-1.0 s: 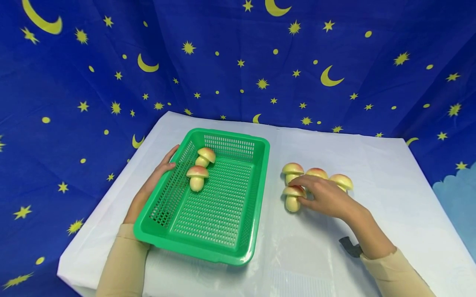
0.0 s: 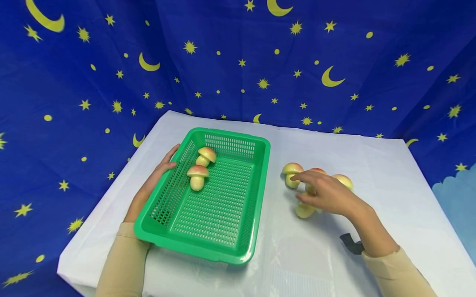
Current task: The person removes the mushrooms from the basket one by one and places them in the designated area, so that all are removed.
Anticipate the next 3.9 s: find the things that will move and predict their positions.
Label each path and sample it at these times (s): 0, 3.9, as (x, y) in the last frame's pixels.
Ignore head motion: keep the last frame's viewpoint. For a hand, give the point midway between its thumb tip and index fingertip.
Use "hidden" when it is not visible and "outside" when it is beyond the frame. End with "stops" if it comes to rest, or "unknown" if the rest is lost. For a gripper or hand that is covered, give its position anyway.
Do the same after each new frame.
right hand: (293, 190) (269, 167)

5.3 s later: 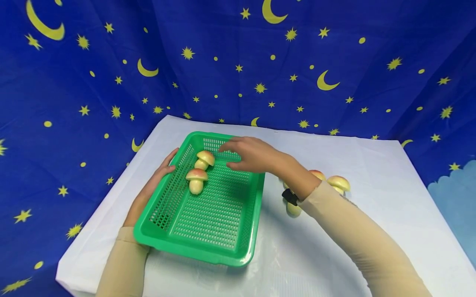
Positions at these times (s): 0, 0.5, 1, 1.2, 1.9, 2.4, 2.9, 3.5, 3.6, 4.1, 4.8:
toy mushroom with red-yellow cap: (196, 181) (196, 181) (196, 181) (196, 181) (196, 183) (196, 183) (196, 179) (194, 170) (195, 167) (207, 160) (229, 153)
right hand: (220, 160) (208, 163) (189, 169) (187, 170) (188, 177) (193, 180) (191, 175) (190, 163) (190, 161) (203, 154) (226, 147)

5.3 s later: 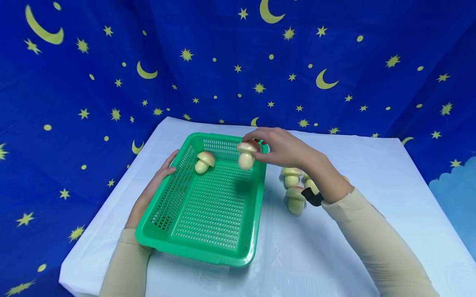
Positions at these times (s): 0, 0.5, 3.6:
toy mushroom with red-yellow cap: (247, 154) (266, 159) (318, 205)
right hand: (246, 149) (265, 154) (318, 200)

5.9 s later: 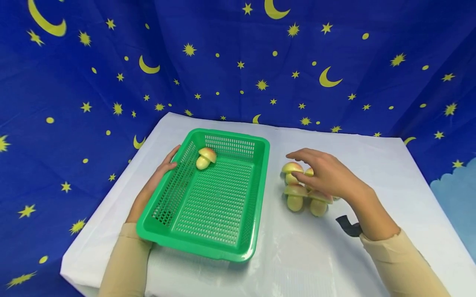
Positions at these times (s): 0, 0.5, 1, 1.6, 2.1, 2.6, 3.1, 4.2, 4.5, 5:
right hand: (289, 167) (275, 158) (253, 149) (235, 145) (227, 145) (220, 145) (214, 149) (200, 154) (204, 156) (204, 157)

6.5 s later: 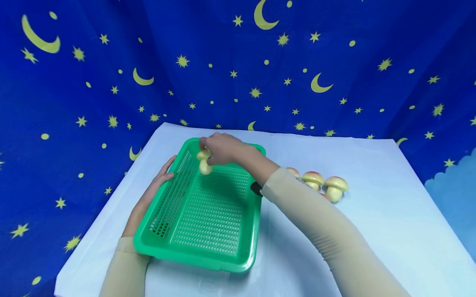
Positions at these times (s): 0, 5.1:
toy mushroom with red-yellow cap: (205, 161) (341, 191)
right hand: (203, 157) (344, 187)

